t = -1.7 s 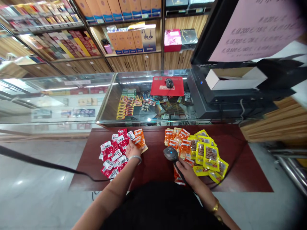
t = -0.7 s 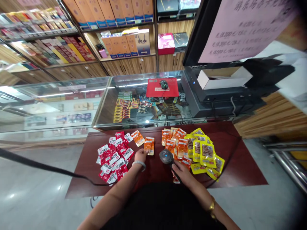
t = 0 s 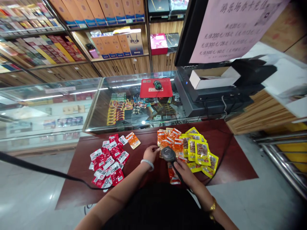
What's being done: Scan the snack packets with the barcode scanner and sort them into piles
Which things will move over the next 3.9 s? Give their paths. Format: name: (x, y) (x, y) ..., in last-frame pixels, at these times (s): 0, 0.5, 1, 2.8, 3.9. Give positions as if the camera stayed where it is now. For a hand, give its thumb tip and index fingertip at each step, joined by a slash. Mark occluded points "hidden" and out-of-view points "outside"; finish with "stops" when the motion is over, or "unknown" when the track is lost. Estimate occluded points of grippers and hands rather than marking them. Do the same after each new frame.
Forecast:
handheld barcode scanner: (169, 157) (164, 157) (165, 157) (150, 157) (139, 155)
orange snack packet: (133, 141) (134, 140) (154, 145) hidden hidden
left hand: (158, 148)/(157, 147) (137, 143)/(129, 142) (149, 145)/(143, 142) (147, 148)/(146, 144) (116, 144)/(116, 145)
right hand: (174, 162)/(170, 163) (168, 162)/(165, 160) (169, 161)/(166, 160) (155, 161)/(156, 167) (142, 158)/(145, 164)

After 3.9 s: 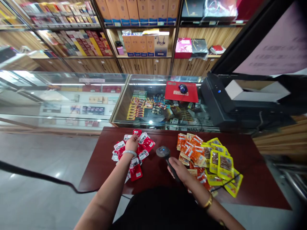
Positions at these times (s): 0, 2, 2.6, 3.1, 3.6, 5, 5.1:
handheld barcode scanner: (165, 155) (173, 149) (171, 153) (173, 153) (164, 156) (172, 153) (172, 154)
red and white snack packet: (147, 142) hidden (176, 134) stops
red and white snack packet: (136, 170) (136, 170) (159, 159) hidden hidden hidden hidden
left hand: (139, 139)/(138, 140) (167, 134)/(165, 135) (158, 161)/(154, 157) unknown
right hand: (169, 158)/(169, 165) (176, 153)/(176, 158) (175, 157)/(175, 162) (177, 157)/(176, 162) (169, 161)/(169, 165) (176, 159)/(176, 164) (177, 158)/(176, 163)

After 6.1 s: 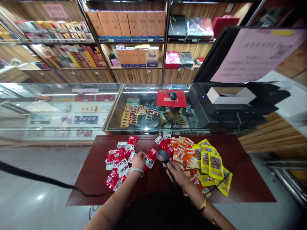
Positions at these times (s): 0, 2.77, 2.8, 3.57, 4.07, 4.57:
handheld barcode scanner: (165, 158) (166, 162) (166, 162) (169, 161) (166, 165) (169, 160)
red and white snack packet: hidden (155, 185) (155, 185) (155, 161) (157, 156) (173, 149)
right hand: (167, 163)/(167, 167) (170, 166)/(170, 170) (170, 166)/(170, 171) (173, 165)/(173, 171) (172, 169)/(171, 174) (175, 165)/(175, 171)

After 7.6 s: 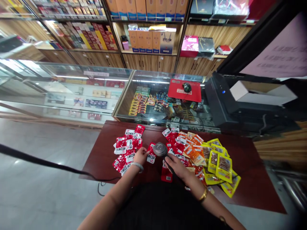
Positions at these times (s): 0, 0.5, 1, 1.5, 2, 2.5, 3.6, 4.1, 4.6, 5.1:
handheld barcode scanner: (162, 152) (160, 153) (163, 150) (162, 152) (162, 153) hidden (166, 151) (165, 152) (168, 151) (169, 151)
red and white snack packet: (152, 154) (161, 158) (161, 158) hidden hidden hidden hidden hidden hidden hidden
red and white snack packet: hidden hidden (149, 149) (157, 155) hidden hidden hidden hidden hidden hidden
red and white snack packet: hidden hidden hidden hidden hidden hidden (137, 140) (146, 135) hidden hidden
left hand: (151, 152)/(149, 153) (137, 146)/(134, 139) (151, 145)/(148, 143) (157, 150)/(158, 145) (130, 147)/(122, 143) (153, 148)/(152, 145) (134, 145)/(129, 142) (142, 137)/(141, 139) unknown

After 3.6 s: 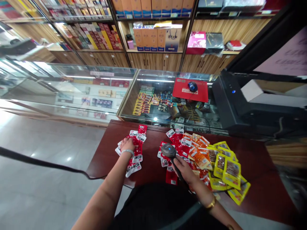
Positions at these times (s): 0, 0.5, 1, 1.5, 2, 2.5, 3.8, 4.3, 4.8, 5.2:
handheld barcode scanner: (170, 153) (168, 154) (172, 153) (173, 153) (171, 155) (169, 154) (161, 164) (156, 168) (164, 162) (161, 163)
red and white snack packet: (140, 141) (149, 136) hidden hidden hidden hidden hidden hidden hidden hidden
red and white snack packet: hidden (152, 156) (152, 156) (150, 154) (157, 148) hidden hidden hidden hidden hidden
red and white snack packet: hidden hidden hidden hidden hidden hidden (132, 164) (138, 164) (151, 160) hidden
left hand: (137, 145)/(133, 142) (145, 138)/(145, 140) unknown
right hand: (173, 159)/(172, 162) (172, 160)/(170, 162) (176, 159)/(172, 161) (177, 159)/(174, 162) (175, 161)/(172, 163) (173, 160)/(170, 161) (166, 170)/(162, 167) (160, 175)/(159, 170) (167, 169)/(164, 168) (164, 169)/(161, 164)

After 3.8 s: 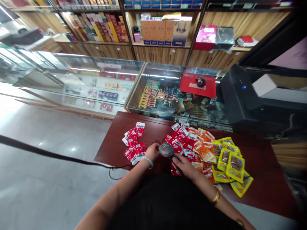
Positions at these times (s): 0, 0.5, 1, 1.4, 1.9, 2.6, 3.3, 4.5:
handheld barcode scanner: (168, 153) (162, 157) (170, 151) (167, 151) (164, 154) (167, 152) (165, 152) (168, 146)
red and white snack packet: (140, 151) (145, 152) (159, 148) hidden hidden hidden hidden hidden
red and white snack packet: hidden hidden (134, 157) (135, 156) (137, 155) (160, 153) hidden hidden
red and white snack packet: hidden hidden hidden hidden (133, 146) (133, 146) (143, 145) hidden
right hand: (173, 158)/(168, 156) (166, 163)/(164, 159) (174, 157)/(170, 156) (171, 157)/(167, 153) (168, 159)/(165, 156) (171, 158)/(168, 155) (169, 157)/(166, 153) (171, 151)/(167, 148)

